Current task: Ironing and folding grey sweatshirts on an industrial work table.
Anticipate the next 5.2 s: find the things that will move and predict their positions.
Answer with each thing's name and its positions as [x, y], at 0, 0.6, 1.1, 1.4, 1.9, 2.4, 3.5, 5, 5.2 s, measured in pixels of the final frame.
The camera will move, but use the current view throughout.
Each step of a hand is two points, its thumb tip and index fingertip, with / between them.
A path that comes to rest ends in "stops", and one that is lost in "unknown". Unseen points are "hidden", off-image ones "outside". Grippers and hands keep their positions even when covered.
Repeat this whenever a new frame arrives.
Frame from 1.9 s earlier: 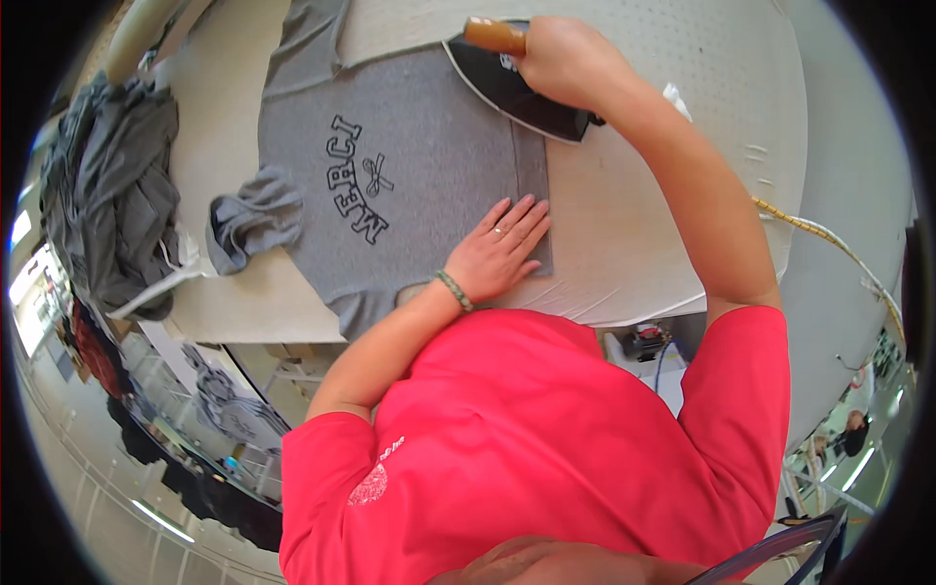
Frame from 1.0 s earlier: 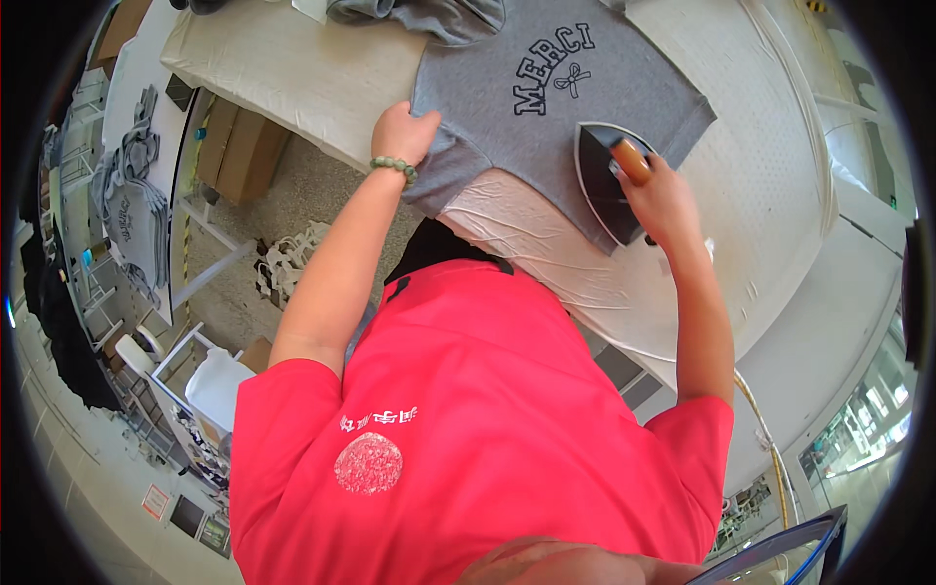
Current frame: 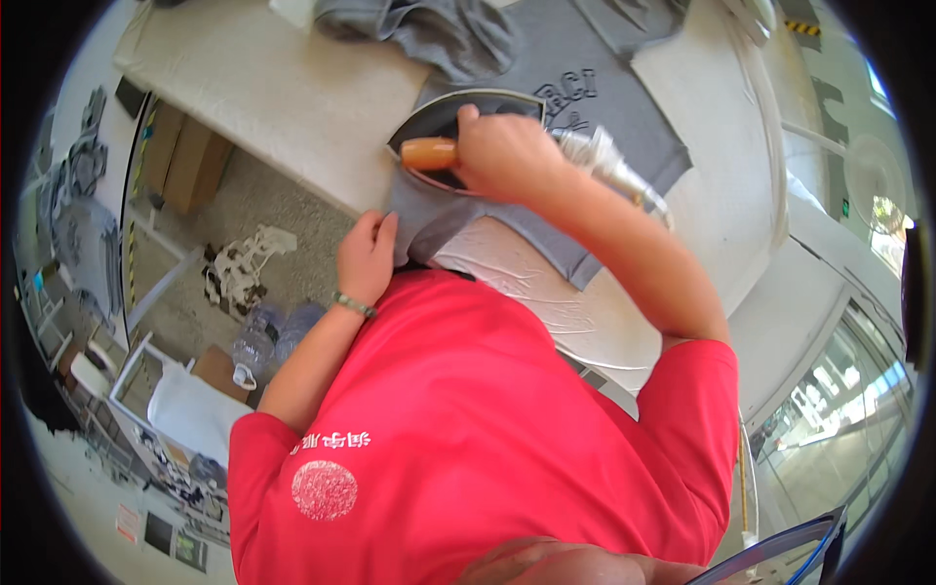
black steam iron with wooden handle: [461, 140] [542, 183] [563, 142] [605, 78] [592, 94] [607, 78] [660, 282] hidden hidden
grey MERCI hoodie: [563, 117] [562, 126] [565, 118] [548, 127] [543, 129] [544, 134] [543, 125] [339, 243] [101, 297]
left hand: [393, 217]/[388, 230] [581, 19]/outside [630, 15]/outside outside [631, 53]/[630, 40] [644, 45]/[639, 31] [407, 126]/[398, 132] [234, 305]/[235, 298] [96, 363]/[95, 360]
right hand: [466, 164]/[479, 141] [544, 200]/[567, 168] [551, 175]/[576, 145] [604, 92]/[625, 86] [590, 118]/[610, 105] [625, 80]/[638, 85] [673, 277]/[674, 283] [365, 84]/[379, 71] unknown

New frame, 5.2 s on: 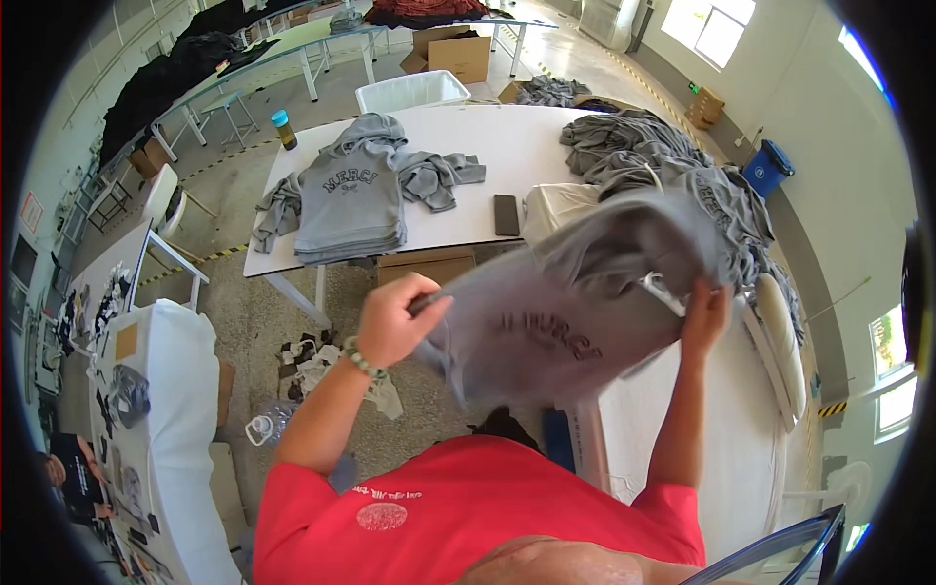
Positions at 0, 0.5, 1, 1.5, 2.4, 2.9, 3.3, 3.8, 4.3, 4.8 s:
grey MERCI hoodie: [556, 322] [438, 202] [342, 182] [347, 179] [348, 187] [347, 185] [343, 188] [351, 204] [347, 187] [347, 187]
left hand: [444, 301]/[434, 296] [268, 233]/[261, 228] [229, 192]/[223, 188] [328, 223]/[326, 208] [317, 247]/[309, 255] [302, 232]/[297, 236] [286, 246]/[282, 254] [303, 271]/[295, 272] [328, 131]/[324, 110] [386, 159]/[403, 136]
right hand: [698, 279]/[698, 293] [566, 153]/[560, 137] [458, 132]/[450, 126] [398, 209]/[405, 202] [398, 199]/[406, 204] [390, 207]/[397, 212] [396, 219]/[404, 226] [435, 196]/[442, 209] [473, 230]/[472, 235] [463, 411]/[460, 419]

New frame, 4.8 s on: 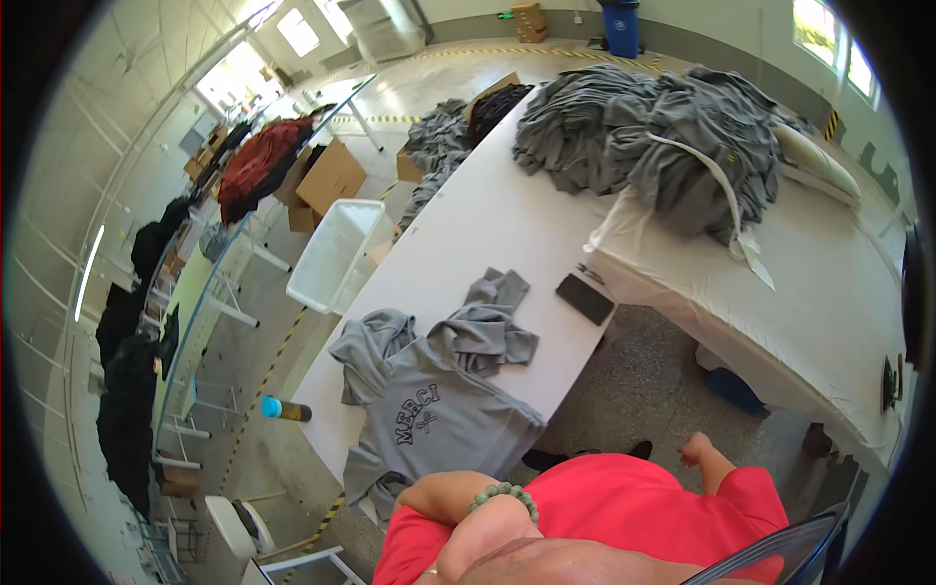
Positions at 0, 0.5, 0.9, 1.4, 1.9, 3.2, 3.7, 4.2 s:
grey MERCI hoodie: [717, 139] [717, 139] [717, 139] [701, 137] [704, 148] [843, 295] [837, 277] [834, 293]
long white fabric strip: [725, 187] [725, 187] [725, 187] [725, 187] [695, 197] [605, 193] stops
left hand: [520, 416]/[512, 378] [673, 426]/[693, 397] [681, 395]/[703, 387] [683, 333]/[690, 348] [685, 202]/[693, 201] [881, 253]/[877, 243] [880, 275]/[882, 265] [861, 247]/[864, 243]
right hand: [679, 454]/[682, 461] [714, 437]/[711, 442] [727, 384]/[724, 392] [674, 252]/[676, 247] [696, 279]/[701, 282] unknown

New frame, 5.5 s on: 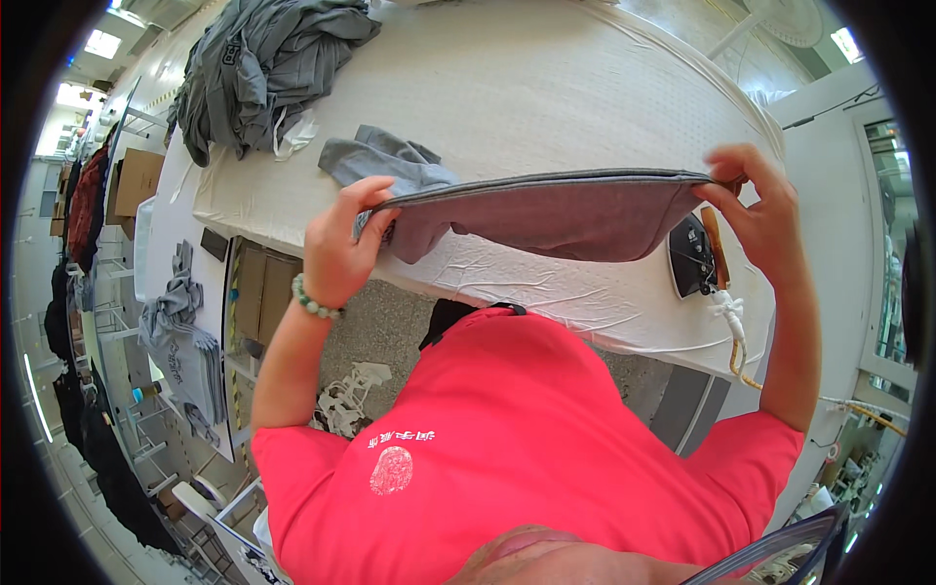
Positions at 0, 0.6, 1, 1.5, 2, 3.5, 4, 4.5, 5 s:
black steam iron with wooden handle: [696, 254] [696, 254] [696, 254] [696, 254] [696, 254] [684, 256] [597, 220] [511, 250] [580, 213]
grey MERCI hoodie: [468, 212] [365, 108] [433, 159] [452, 192] [454, 189] [462, 202] [453, 205] [459, 188] [458, 205]
left hand: [392, 210]/[390, 192] [342, 64]/[328, 58] [444, 219]/[439, 209] [525, 227]/[537, 217] [535, 227]/[551, 202] [576, 246]/[585, 204] [519, 278]/[525, 235] [436, 182]/[440, 167] [466, 166]/[454, 169]
right hand: [709, 191]/[718, 183] [574, 33]/[569, 28] [600, 148]/[598, 146] [599, 193]/[605, 193] [579, 182]/[589, 183] [696, 262]/[712, 247] [603, 210]/[613, 203] [513, 266]/[525, 251] [587, 194]/[605, 201]

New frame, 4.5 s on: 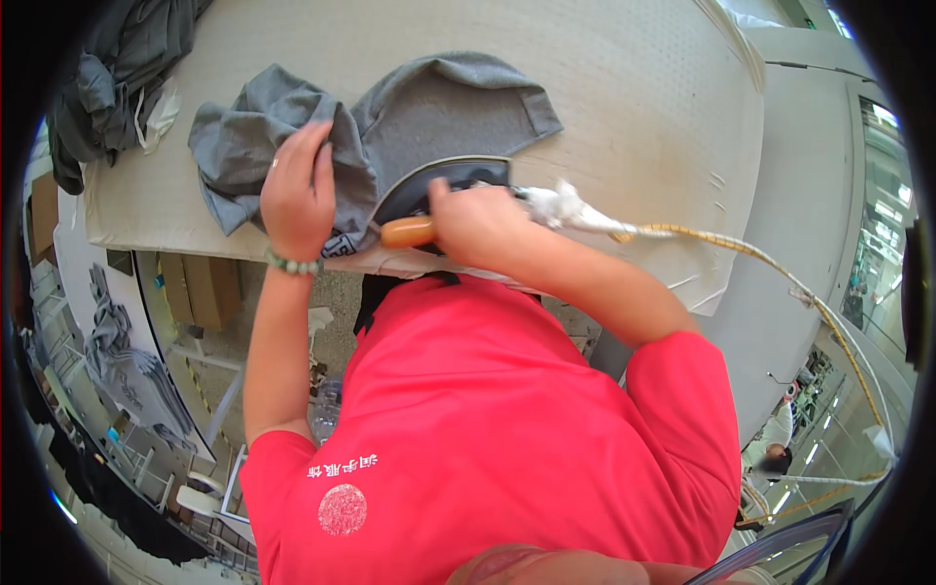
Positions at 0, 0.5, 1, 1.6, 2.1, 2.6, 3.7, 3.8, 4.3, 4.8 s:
black steam iron with wooden handle: [439, 202] [524, 139] [419, 132] [577, 183] [603, 198] [392, 167] [652, 187] [661, 184] stops
grey MERCI hoodie: [358, 146] [364, 156] [340, 167] [365, 147] [346, 144] [288, 175] hidden outside [412, 141] outside
left hand: [326, 144]/[328, 122] [370, 103]/[353, 108] [358, 97]/[345, 108] [380, 116]/[372, 103] [505, 126]/[479, 118] [277, 265]/[280, 257] unknown
right hand: [444, 228]/[457, 206] [536, 124]/[559, 131] [430, 145]/[436, 130] [591, 172]/[606, 166] [623, 187]/[633, 192] [406, 168]/[423, 143] [658, 127]/[677, 112] [614, 80]/[608, 69] [549, 158]/[558, 152] [682, 42]/[673, 39]

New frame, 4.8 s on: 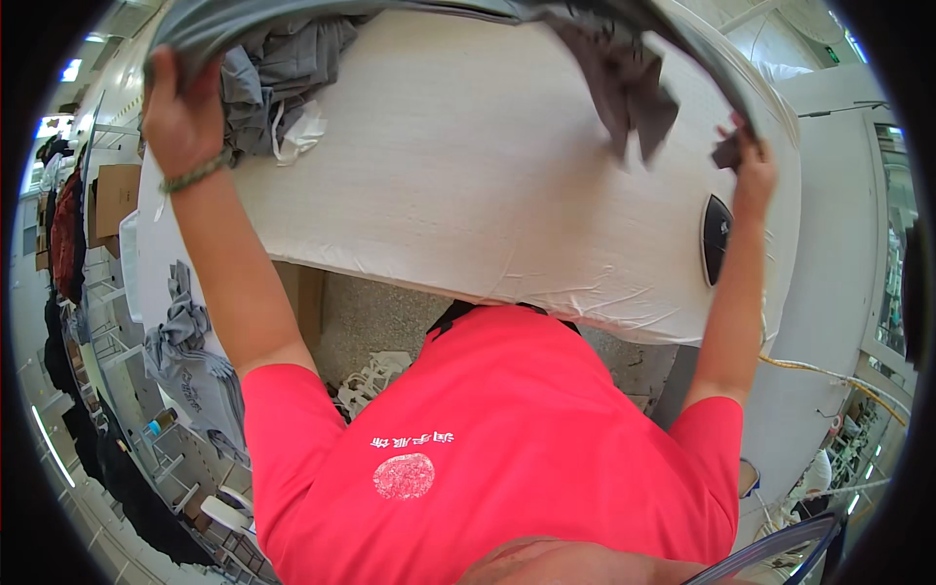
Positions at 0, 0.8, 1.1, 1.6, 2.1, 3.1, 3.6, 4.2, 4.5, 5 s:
grey MERCI hoodie: [585, 37] [454, 136] [457, 121] [444, 120] [455, 160] [474, 156] [478, 158] [478, 141] [468, 139] [470, 131]
left hand: [164, 58]/[185, 38] [424, 170]/[425, 170] [415, 161]/[409, 159] [429, 164]/[428, 154] [413, 145]/[406, 125] [410, 192]/[405, 196] [477, 236]/[475, 225] [560, 232]/[577, 204] [566, 239]/[580, 207] [540, 195]/[560, 169]
right hand: [740, 127]/[734, 124] [659, 251]/[663, 249] [672, 265]/[671, 263] [628, 281]/[630, 286] [725, 272]/[712, 263] [654, 242]/[651, 226] [654, 273]/[660, 246] [588, 276]/[596, 242] [589, 246]/[606, 212] [578, 242]/[596, 210]

